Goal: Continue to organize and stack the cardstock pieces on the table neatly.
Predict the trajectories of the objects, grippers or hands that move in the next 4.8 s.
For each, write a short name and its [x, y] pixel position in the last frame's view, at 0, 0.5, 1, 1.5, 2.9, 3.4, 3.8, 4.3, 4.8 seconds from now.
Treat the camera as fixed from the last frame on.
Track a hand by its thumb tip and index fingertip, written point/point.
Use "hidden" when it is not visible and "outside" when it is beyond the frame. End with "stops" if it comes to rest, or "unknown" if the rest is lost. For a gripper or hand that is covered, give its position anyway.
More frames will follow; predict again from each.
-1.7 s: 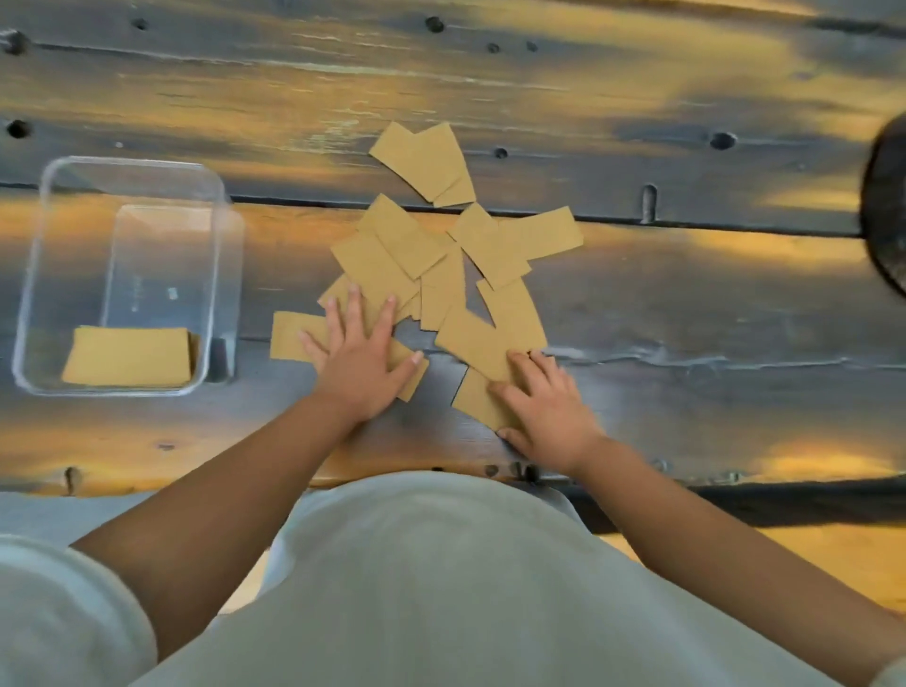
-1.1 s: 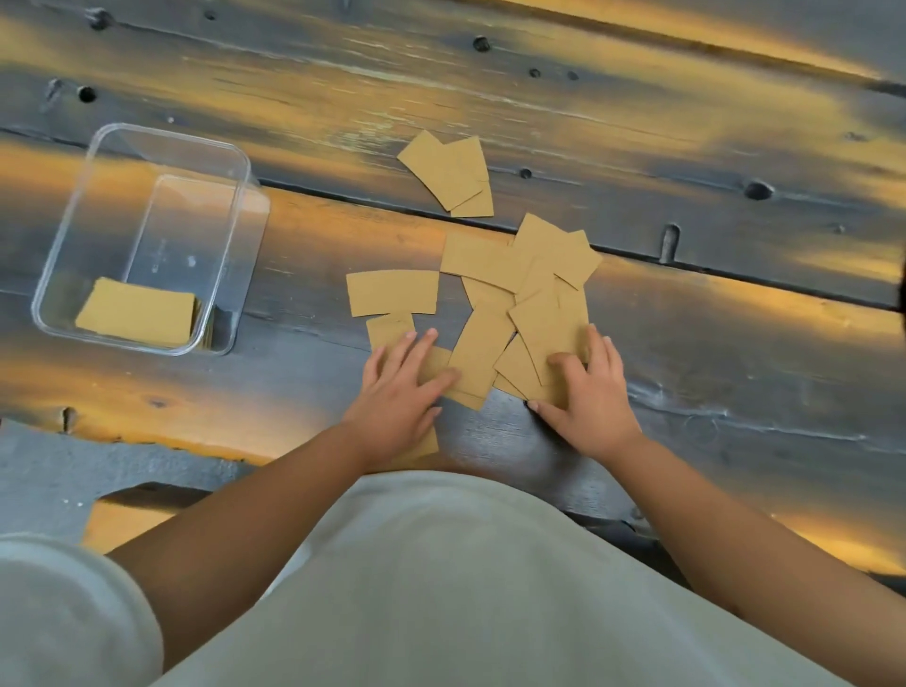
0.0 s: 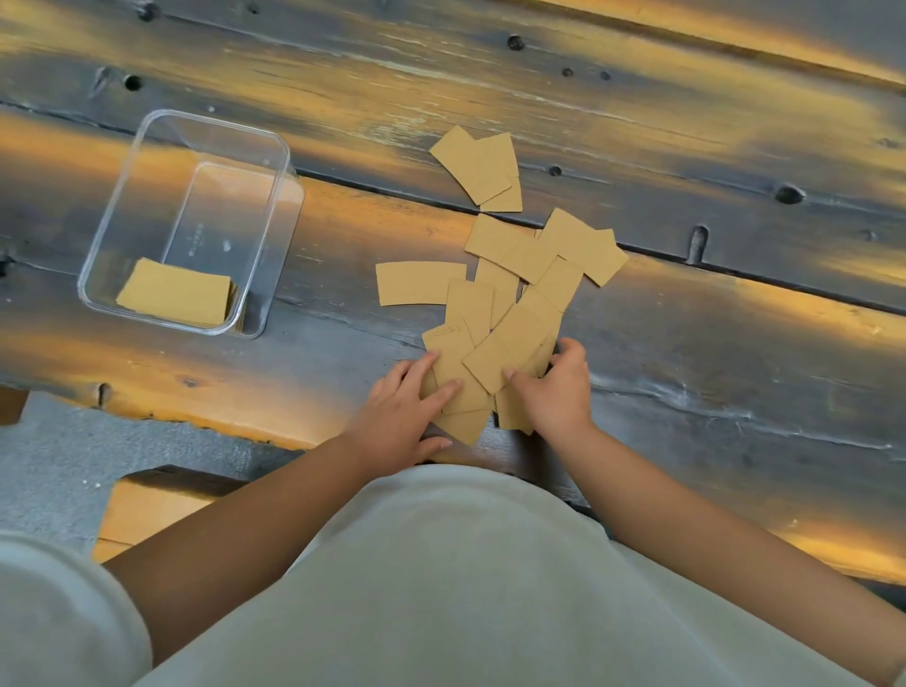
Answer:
stack of brown cardstock pieces: [486, 378] [476, 382] [476, 390] [463, 389] [484, 393] [488, 390] [494, 394] [497, 394] [488, 394]
left hand: [449, 439]/[456, 377] [444, 443]/[451, 396] [446, 441]/[450, 384] [445, 442]/[440, 380] [450, 389]/[453, 361] [397, 392]/[417, 368] [470, 397]/[468, 346] [507, 404]/[501, 344] [417, 366]/[417, 369]
right hand: [505, 368]/[551, 345] [484, 380]/[495, 367] [471, 400]/[477, 370] [457, 401]/[462, 375] [529, 419]/[521, 369] [525, 410]/[524, 380] [535, 422]/[512, 379] [520, 413]/[514, 376] [520, 415]/[515, 379]

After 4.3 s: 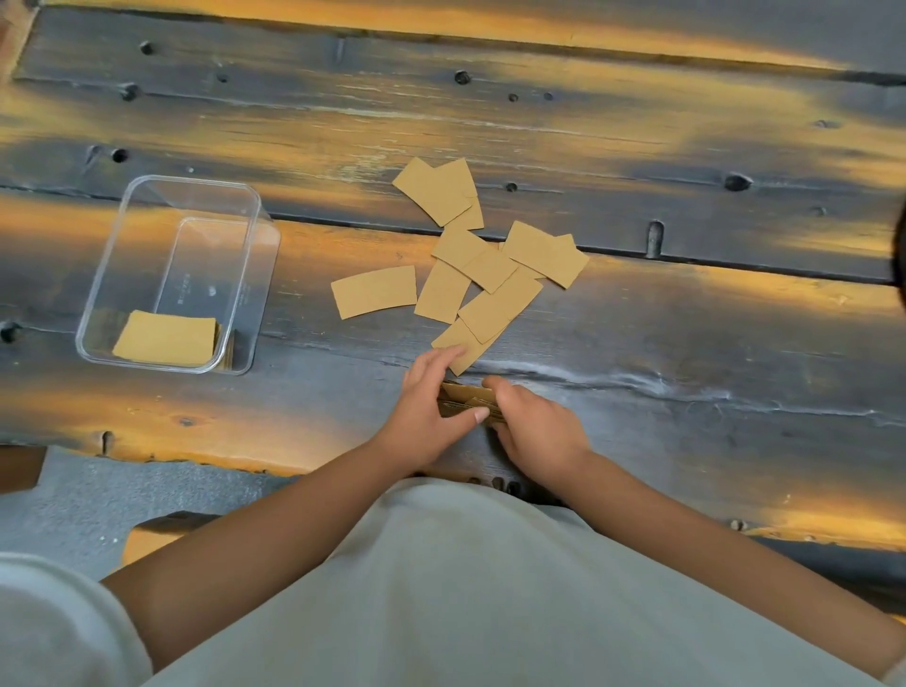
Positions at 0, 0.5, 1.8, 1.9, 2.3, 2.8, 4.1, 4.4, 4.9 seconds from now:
stack of brown cardstock pieces: [469, 399] [460, 400] [473, 404] [478, 403] [486, 406] [489, 406] [485, 405] [490, 411] [493, 417]
left hand: [481, 408]/[470, 352] [394, 382]/[393, 385] [470, 412]/[473, 382] [483, 412]/[485, 385] [483, 414]/[486, 397] [481, 415]/[487, 396] [481, 413]/[466, 373] [471, 414]/[490, 373] [470, 412]/[472, 393]
right hand: [499, 417]/[488, 382] [500, 419]/[489, 385] [495, 419]/[483, 375] [492, 421]/[480, 379] [508, 395]/[493, 393] [510, 401]/[506, 405] [501, 419]/[495, 381] [506, 421]/[494, 385] [523, 429]/[513, 404]

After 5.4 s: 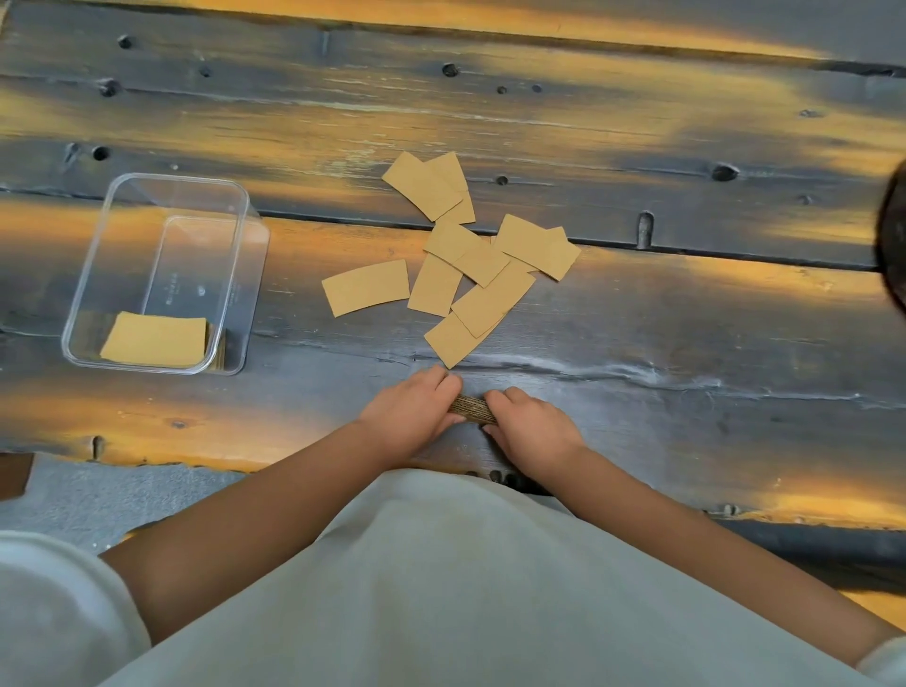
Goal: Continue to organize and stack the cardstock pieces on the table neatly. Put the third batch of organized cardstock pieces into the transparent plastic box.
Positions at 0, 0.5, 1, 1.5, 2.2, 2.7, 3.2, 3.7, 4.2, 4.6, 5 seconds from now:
stack of brown cardstock pieces: [471, 409] [468, 407] [369, 370] [135, 251] [191, 303] [196, 302] [180, 298] stops
stack of brown cardstock pieces: [469, 275] [469, 275] [469, 275] [469, 275] [469, 275] [469, 275] [469, 275] [469, 275] [483, 279] [483, 314] [497, 355]
left hand: [462, 415]/[450, 394] [430, 403]/[445, 389] [350, 368]/[343, 354] [115, 270]/[108, 231] [147, 341]/[167, 270] [163, 328]/[163, 282] [165, 303]/[166, 233] [333, 317]/[343, 260] [493, 348]/[466, 275] [472, 382]/[477, 330] [492, 400]/[477, 349]
right hand: [486, 422]/[492, 405] [496, 421]/[486, 397] [366, 386]/[376, 363] [128, 257]/[142, 236] [179, 300]/[214, 279] [208, 279]/[208, 283] [198, 241]/[181, 213] [467, 370]/[504, 315] [529, 320]/[553, 256] [523, 296]/[539, 261] [510, 359]/[551, 332]

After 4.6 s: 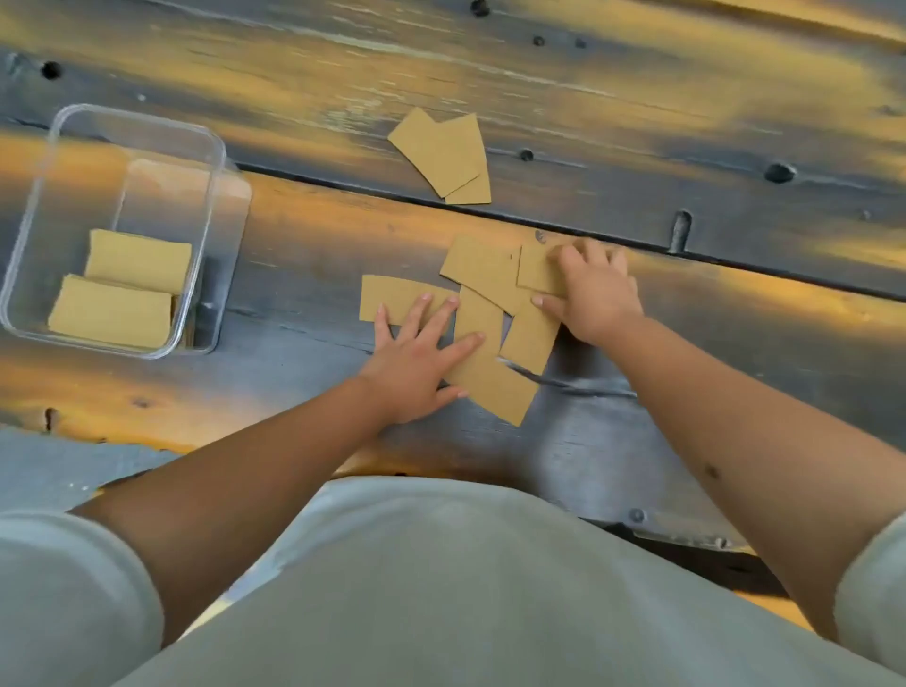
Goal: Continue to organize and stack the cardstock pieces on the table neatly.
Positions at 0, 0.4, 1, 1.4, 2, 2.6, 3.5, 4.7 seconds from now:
stack of brown cardstock pieces: [488, 312] [499, 359] [487, 370] [476, 371] [485, 396] [491, 419] [508, 414] [496, 408]
left hand: [468, 387]/[479, 330] [489, 409]/[478, 350] [486, 414]/[458, 356] [466, 400]/[442, 354] [457, 414]/[432, 345] [453, 433]/[455, 390] [499, 429]/[506, 349] [462, 397]/[472, 385]
right hand: [535, 296]/[557, 256] [513, 366]/[561, 339] [494, 387]/[535, 358] [475, 391]/[502, 368] [493, 411]/[502, 369] [511, 438]/[502, 403] [519, 441]/[511, 404] [517, 419]/[521, 408]

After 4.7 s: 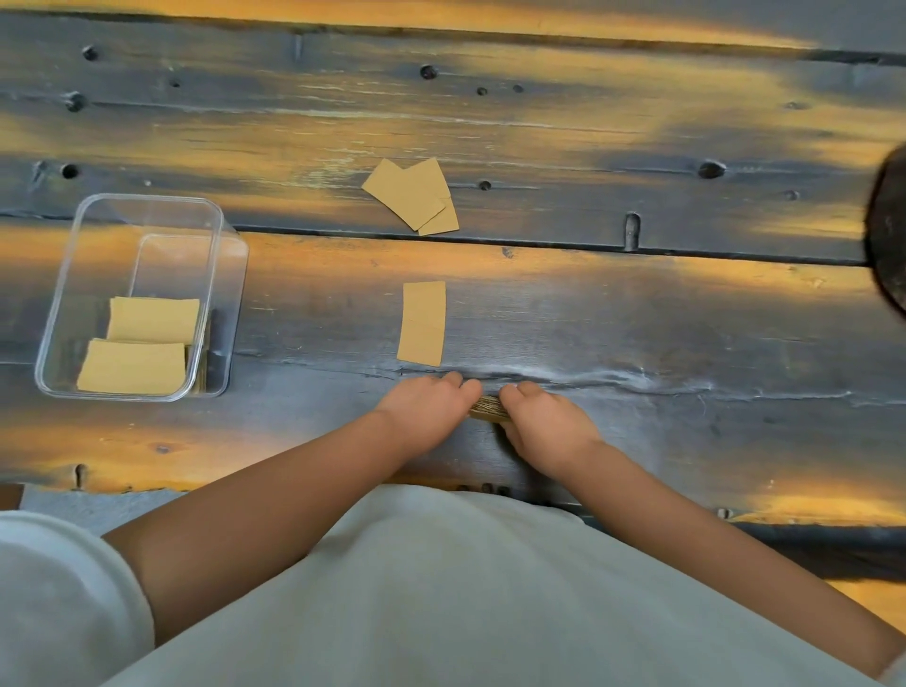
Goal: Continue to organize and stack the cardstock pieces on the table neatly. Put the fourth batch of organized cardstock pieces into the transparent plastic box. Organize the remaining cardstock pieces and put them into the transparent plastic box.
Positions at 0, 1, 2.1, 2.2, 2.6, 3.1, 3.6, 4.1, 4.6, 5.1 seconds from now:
stack of brown cardstock pieces: [487, 408] [137, 315] [124, 318] [125, 320] [139, 317] stops
small stack of brown cardstock pieces: [413, 194] [413, 194] [413, 194] [413, 194] [413, 194] [416, 194] [429, 231] [390, 336] [387, 365] [371, 396]
left hand: [455, 403]/[463, 390] [140, 323]/[134, 304] [83, 305]/[109, 309] [81, 307]/[108, 311] [124, 289]/[143, 268] [378, 236]/[398, 193] [403, 227]/[432, 188] [371, 351]/[377, 290] [371, 380]/[366, 316] [340, 397]/[342, 379]
right hand: [508, 416]/[510, 406] [153, 315]/[148, 289] [160, 318]/[158, 307] [163, 319]/[163, 310] [220, 280]/[215, 230] [401, 324]/[433, 297] [462, 314]/[494, 277] [386, 361]/[385, 313] [368, 377]/[380, 318] [381, 407]/[372, 387]

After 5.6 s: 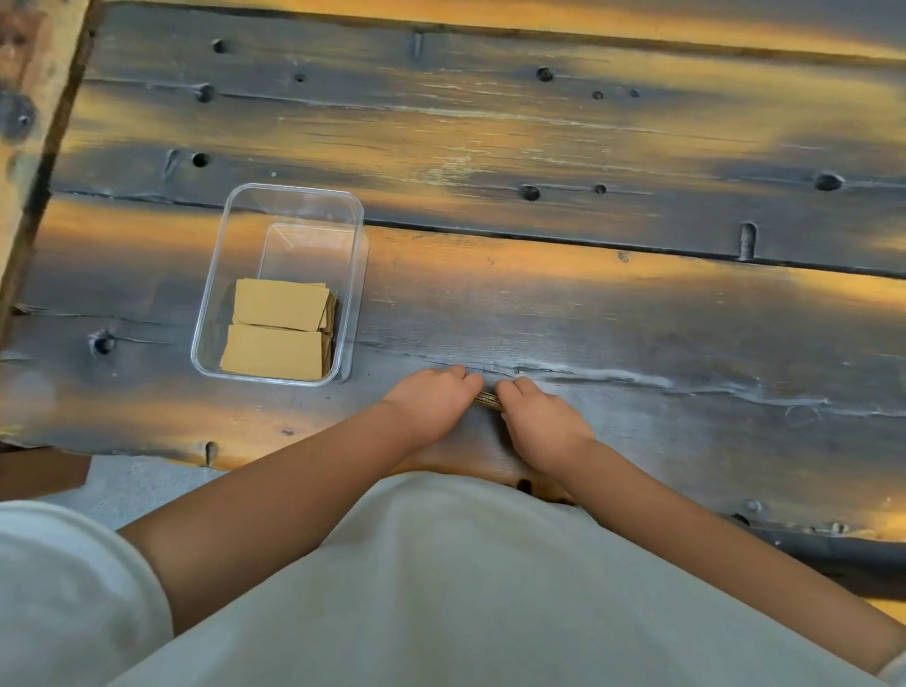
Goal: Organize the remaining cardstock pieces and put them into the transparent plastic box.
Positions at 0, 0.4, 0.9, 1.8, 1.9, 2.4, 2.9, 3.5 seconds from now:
small stack of brown cardstock pieces: [487, 399] [483, 384] [283, 300] [281, 300] [279, 302] [294, 305] [301, 307] [304, 305]
left hand: [457, 393]/[467, 385] [455, 377]/[461, 373] [245, 283]/[258, 270] [243, 288]/[248, 282] [241, 286]/[243, 289] [280, 284]/[283, 260] [300, 304]/[305, 277] [303, 305]/[300, 280]
right hand: [510, 412]/[507, 401] [504, 395]/[502, 387] [309, 296]/[304, 279] [308, 286]/[312, 287] [310, 289]/[311, 292] [320, 238]/[331, 213] [290, 248]/[315, 278] [298, 263]/[315, 298]

